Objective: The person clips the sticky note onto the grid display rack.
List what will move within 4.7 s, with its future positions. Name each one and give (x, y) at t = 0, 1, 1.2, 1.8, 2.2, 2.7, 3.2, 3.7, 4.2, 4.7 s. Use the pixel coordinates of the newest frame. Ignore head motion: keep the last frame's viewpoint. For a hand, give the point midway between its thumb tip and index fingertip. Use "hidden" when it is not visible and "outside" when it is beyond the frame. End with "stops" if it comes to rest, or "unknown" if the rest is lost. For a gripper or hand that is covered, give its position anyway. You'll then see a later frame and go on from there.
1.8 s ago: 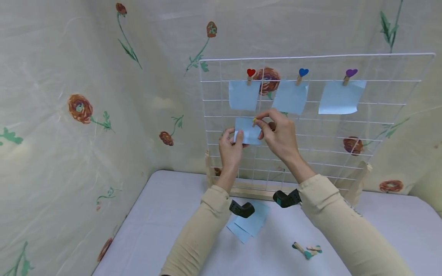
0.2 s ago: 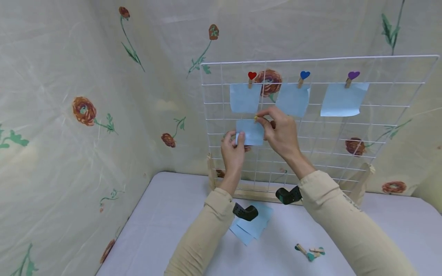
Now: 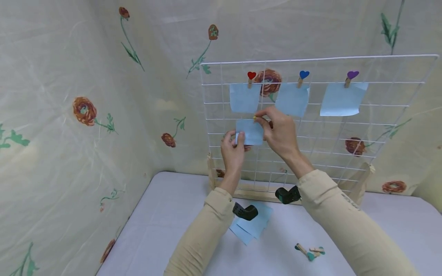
left hand: (249, 133) (249, 133) (250, 133) (246, 136) (247, 142) (249, 148) (250, 155) (253, 162) (256, 176) (251, 191)
right hand: (262, 119) (259, 121) (260, 121) (270, 127) (281, 140) (297, 156) (304, 168) (308, 177) (313, 192) (321, 209)

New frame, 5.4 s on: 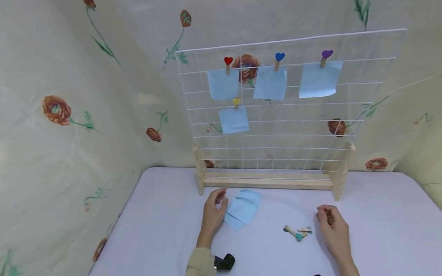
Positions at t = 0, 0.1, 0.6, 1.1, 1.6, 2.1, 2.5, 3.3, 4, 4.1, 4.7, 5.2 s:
light blue sticky note: (242, 211) (242, 211) (242, 211) (242, 211) (242, 211) (242, 211) (243, 213) (243, 209) (242, 204) (242, 204) (240, 200) (239, 198)
left hand: (234, 189) (235, 191) (238, 193) (238, 192) (240, 194) (243, 195) (245, 197) (243, 200) (238, 196) (238, 196) stops
right hand: (321, 203) (321, 205) (297, 216) (296, 221) (303, 215) (319, 208) (313, 209) (311, 217) (304, 222) stops

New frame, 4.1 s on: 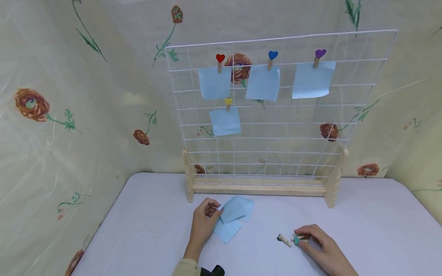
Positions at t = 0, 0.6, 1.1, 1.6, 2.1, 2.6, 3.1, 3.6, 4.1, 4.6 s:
light blue sticky note: (233, 210) (232, 206) (230, 204) (230, 204) (231, 201) (226, 194) (228, 188) (232, 184) (244, 173) (250, 165)
teal heart clothespin: (299, 240) (300, 238) (300, 237) (299, 233) (305, 232) (308, 231) (310, 227) (312, 224) (307, 207) (298, 189)
left hand: (230, 202) (227, 200) (227, 200) (227, 199) (228, 199) (225, 195) (227, 190) (232, 185) (243, 176) (249, 170)
right hand: (298, 229) (298, 229) (298, 229) (301, 224) (305, 223) (314, 220) (309, 218) (313, 216) (308, 201) (302, 184)

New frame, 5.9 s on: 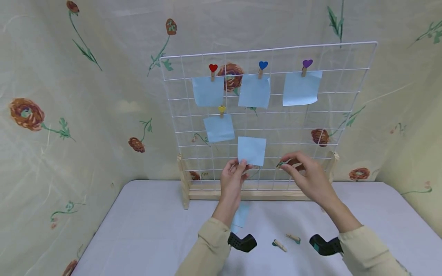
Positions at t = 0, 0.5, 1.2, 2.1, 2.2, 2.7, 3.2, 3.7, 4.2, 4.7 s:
light blue sticky note: (251, 151) (252, 144) (254, 138) (255, 132) (255, 132) (254, 130) stops
teal heart clothespin: (281, 164) (276, 152) (274, 141) (270, 130) (269, 129) (269, 124) (268, 119) (266, 115) (263, 112) (261, 112)
left hand: (251, 158) (251, 152) (252, 146) (253, 141) stops
right hand: (287, 162) (283, 150) (280, 140) (276, 130) (276, 128) (276, 124) (276, 119) (273, 115) (270, 111) (268, 110)

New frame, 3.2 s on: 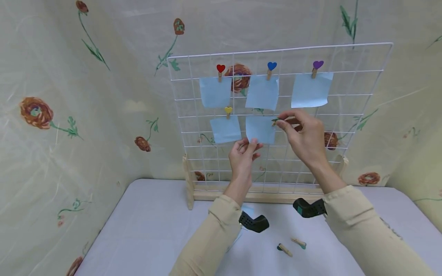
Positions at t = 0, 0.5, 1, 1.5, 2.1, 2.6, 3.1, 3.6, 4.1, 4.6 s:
teal heart clothespin: (276, 120) (273, 116) (271, 114) (269, 113) stops
right hand: (283, 121) (280, 116) (278, 112) (276, 112) stops

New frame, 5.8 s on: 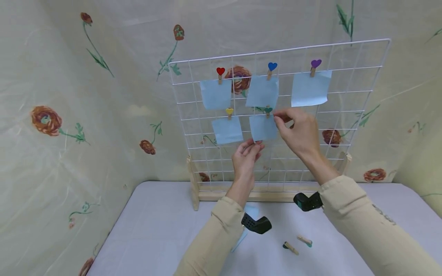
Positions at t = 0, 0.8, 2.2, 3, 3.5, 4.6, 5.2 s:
light blue sticky note: (238, 242) (238, 242) (238, 242) (238, 242) (238, 242) (229, 229) (229, 229)
left hand: (264, 142) (266, 151) (248, 198) (238, 212) (239, 214) stops
right hand: (280, 118) (281, 146) (293, 203) (299, 219) (303, 223) stops

